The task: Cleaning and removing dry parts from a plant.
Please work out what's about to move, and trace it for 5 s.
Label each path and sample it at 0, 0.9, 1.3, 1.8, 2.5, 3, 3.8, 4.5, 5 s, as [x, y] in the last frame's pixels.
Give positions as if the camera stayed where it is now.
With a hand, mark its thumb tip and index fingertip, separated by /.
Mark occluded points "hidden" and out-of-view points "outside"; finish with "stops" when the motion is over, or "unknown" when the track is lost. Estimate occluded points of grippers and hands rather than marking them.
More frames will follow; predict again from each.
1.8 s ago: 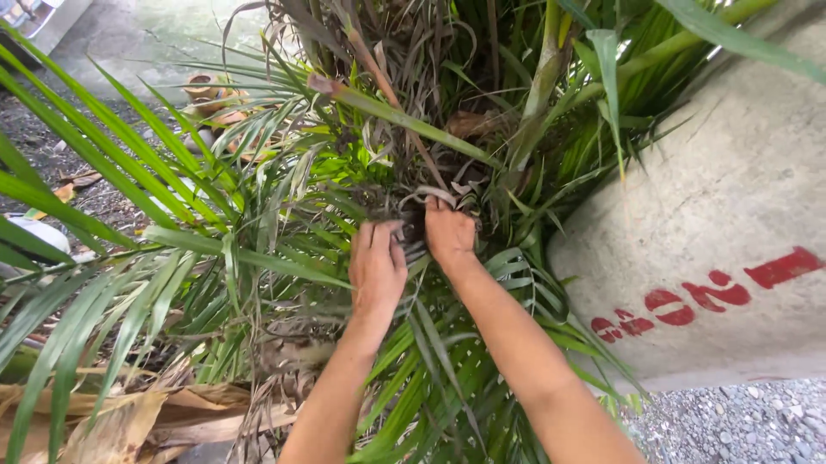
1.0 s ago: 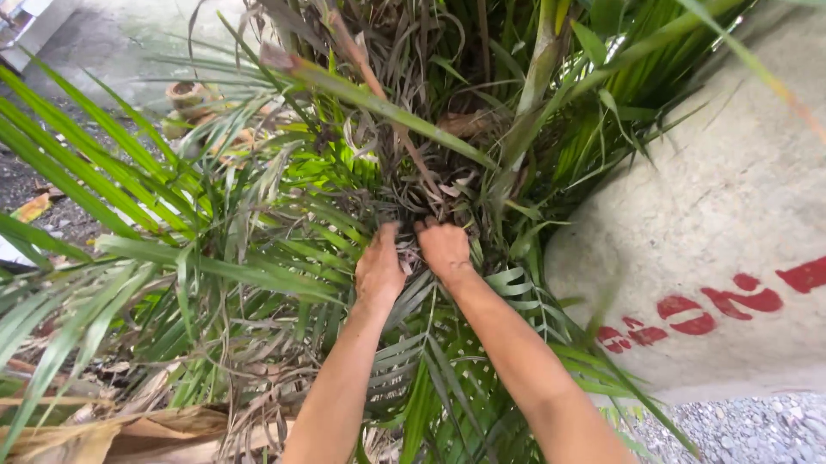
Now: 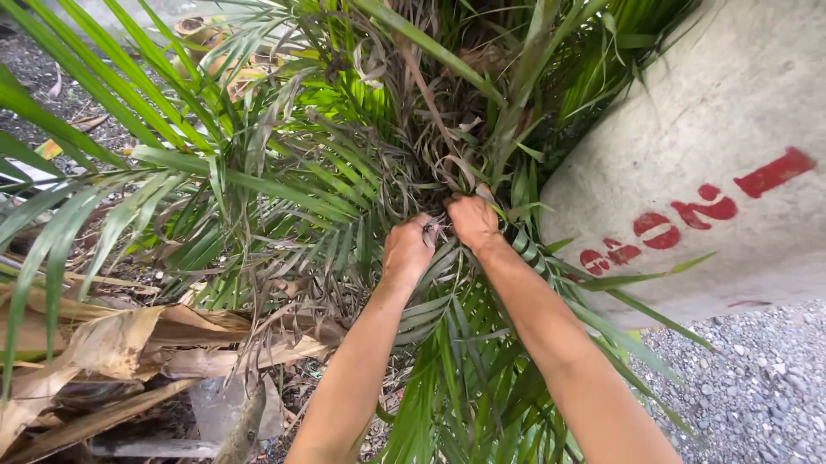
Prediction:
tangle of dry leaf strips: [440, 222] [448, 212] [447, 197] [460, 181] [462, 210] [420, 204] [428, 195] [461, 192] [514, 194]
left hand: [434, 227]/[432, 217] [433, 207]/[434, 202] [444, 202]/[434, 183] [421, 173]/[425, 176] [412, 217]/[413, 224] [416, 221]/[411, 207] [398, 195]/[401, 194] [458, 210]/[465, 223] [504, 223]/[500, 233]
right hand: [458, 211]/[450, 208] [453, 213]/[461, 206] [448, 197]/[455, 186] [457, 215]/[461, 196] [467, 241]/[467, 240] [432, 221]/[432, 213] [455, 179]/[447, 182] [472, 191]/[467, 201] [525, 217]/[520, 230]

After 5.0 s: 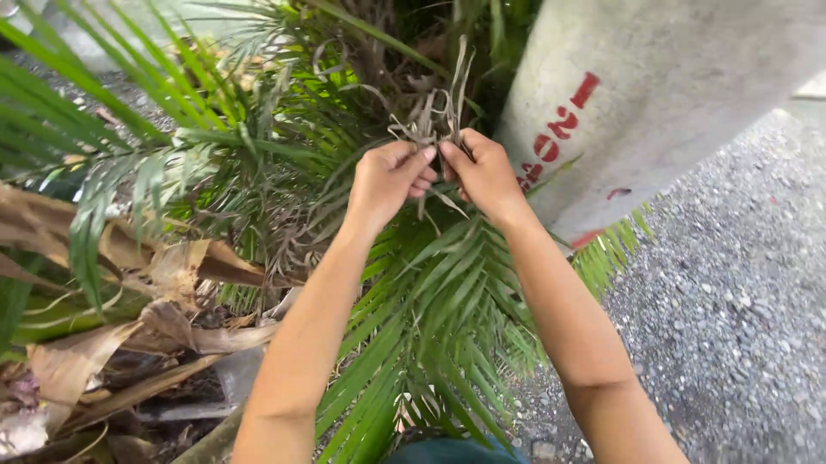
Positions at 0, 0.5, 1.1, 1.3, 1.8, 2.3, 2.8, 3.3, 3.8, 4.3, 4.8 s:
tangle of dry leaf strips: [435, 129] [646, 264] hidden hidden hidden hidden hidden hidden hidden hidden hidden
left hand: [429, 150]/[431, 161] [632, 273]/[625, 273] [747, 356]/[771, 302] [750, 320]/[767, 314] [634, 268]/[630, 237] [423, 255]/[410, 214] [424, 292]/[411, 258] [300, 289]/[297, 284] [303, 302]/[280, 300] [284, 305]/[275, 302] [299, 298]/[291, 298]
right hand: [445, 146]/[444, 157] [646, 271]/[646, 278] [772, 376]/outside [814, 357]/outside [644, 236]/[647, 224] [446, 228]/[443, 207] [361, 189]/[358, 181] [285, 263]/[275, 246] [318, 261]/[316, 257] [315, 274]/[302, 252] [306, 280]/[297, 270]

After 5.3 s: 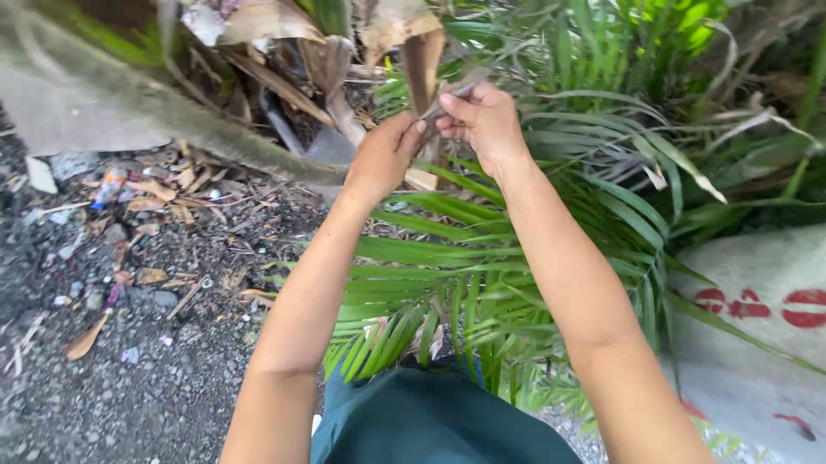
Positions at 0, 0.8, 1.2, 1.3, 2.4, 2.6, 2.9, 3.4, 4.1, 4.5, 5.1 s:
small dry leaf scrap: hidden hidden [478, 125] [478, 125] [520, 133] [517, 135] [451, 103] [344, 122] hidden hidden hidden
left hand: [422, 127]/[415, 130] [377, 102]/[387, 77] [443, 123]/[449, 104] [461, 129]/[459, 103] [518, 140]/[506, 134] [519, 143]/[509, 138] [462, 115]/[448, 101] [356, 132]/[349, 119] [450, 33]/[462, 43] [449, 150]/[448, 112] [460, 151]/[459, 137]
right hand: [446, 98]/[444, 98] [456, 74]/[454, 66] [497, 172]/[494, 167] [495, 182]/[492, 174] [518, 157]/[534, 126] [518, 154]/[521, 136] [523, 150]/[525, 141] [423, 108]/[429, 102] [504, 71]/[507, 64] [500, 134]/[496, 124] [504, 141]/[503, 134]

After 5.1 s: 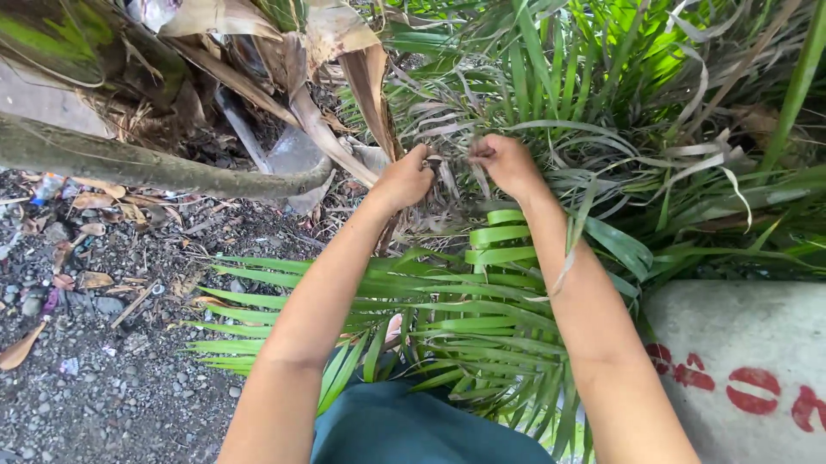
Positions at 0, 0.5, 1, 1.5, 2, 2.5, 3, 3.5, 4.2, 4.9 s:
withered brown palm frond piece: [454, 157] [457, 158] [450, 141] [479, 136] [484, 146] [487, 143] [486, 141] [481, 138] [479, 121] [472, 132]
left hand: [427, 170]/[428, 154] [441, 173]/[438, 171] [429, 134]/[454, 150] [467, 146]/[464, 147] [475, 162]/[469, 167] [483, 167]/[480, 167] [482, 160]/[483, 160] [475, 154]/[475, 152] [475, 136]/[474, 133] [468, 133]/[461, 139]
right hand: [473, 160]/[472, 152] [470, 168]/[471, 155] [468, 165]/[467, 155] [480, 158]/[476, 136] [507, 153]/[489, 133] [492, 145]/[495, 142] [489, 149]/[487, 149] [485, 148]/[484, 144] [484, 142]/[482, 145] [473, 150]/[476, 148]

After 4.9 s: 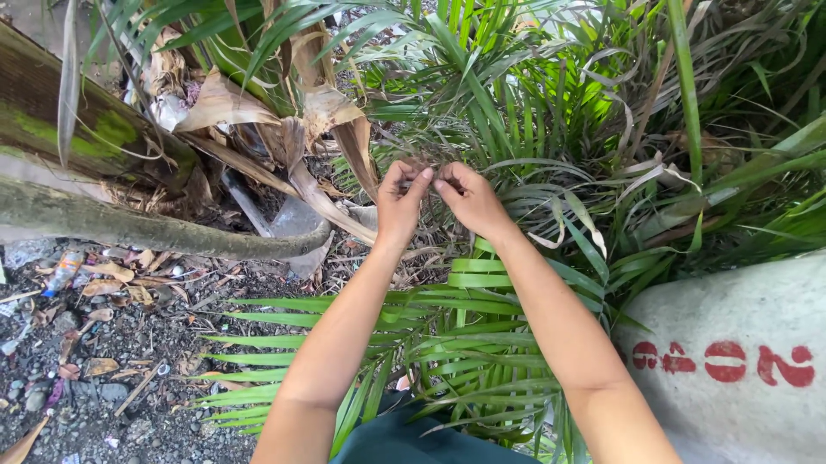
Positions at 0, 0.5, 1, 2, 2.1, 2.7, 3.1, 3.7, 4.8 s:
withered brown palm frond piece: [432, 170] [437, 175] [484, 195] [422, 174] [415, 173] [503, 195] [544, 207] [524, 194] [524, 165]
left hand: [428, 171]/[423, 177] [435, 172]/[434, 174] [352, 143]/[343, 138] [331, 137]/[326, 134] [329, 141]/[325, 138] [495, 204]/[489, 172] [537, 211]/[534, 204] [517, 199]/[516, 198] [515, 159]/[516, 160]
right hand: [435, 185]/[438, 183] [437, 199]/[443, 198] [490, 172]/[487, 176] [425, 174]/[433, 167] [424, 170]/[429, 164] [514, 189]/[517, 196] [553, 208]/[557, 207] [528, 197]/[530, 199] [530, 160]/[527, 165]

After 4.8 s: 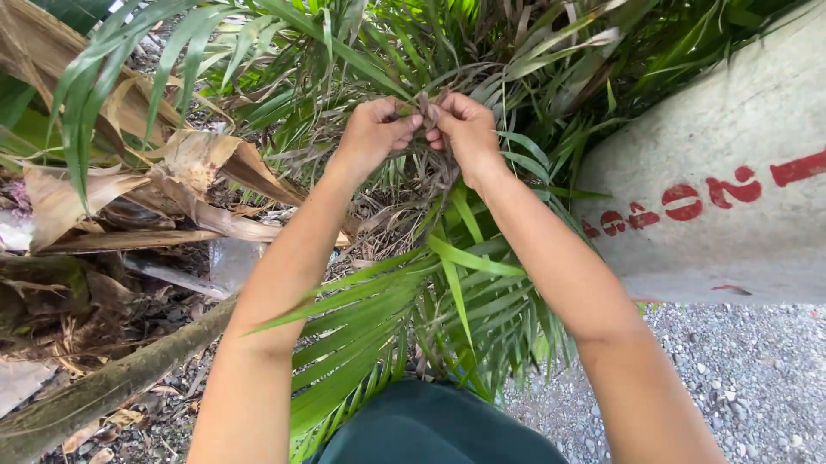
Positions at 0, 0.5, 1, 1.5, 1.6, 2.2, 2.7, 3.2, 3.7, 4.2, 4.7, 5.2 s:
withered brown palm frond piece: [429, 119] [415, 115] [434, 129] [442, 107] [441, 106] [425, 113] [429, 102] [427, 99] [421, 87] [296, 145] [196, 196] hidden
left hand: [418, 118]/[418, 118] [414, 126]/[410, 120] [430, 146]/[427, 139] [431, 126]/[432, 123] [424, 121]/[420, 124] [371, 84]/[372, 88] [423, 104]/[419, 93] [424, 102]/[419, 98] [417, 79]/[417, 67] [290, 151]/[280, 144] [186, 225]/[188, 206] [312, 156]/[310, 130]
right hand: [432, 110]/[432, 117] [415, 107]/[413, 107] [435, 113]/[433, 123] [448, 95]/[441, 102] [444, 93]/[441, 103] [441, 88]/[435, 98] [438, 87]/[436, 92] [435, 89]/[438, 94] [430, 93]/[438, 89] [304, 157]/[299, 153] [210, 193]/[195, 186] [356, 129]/[350, 126]

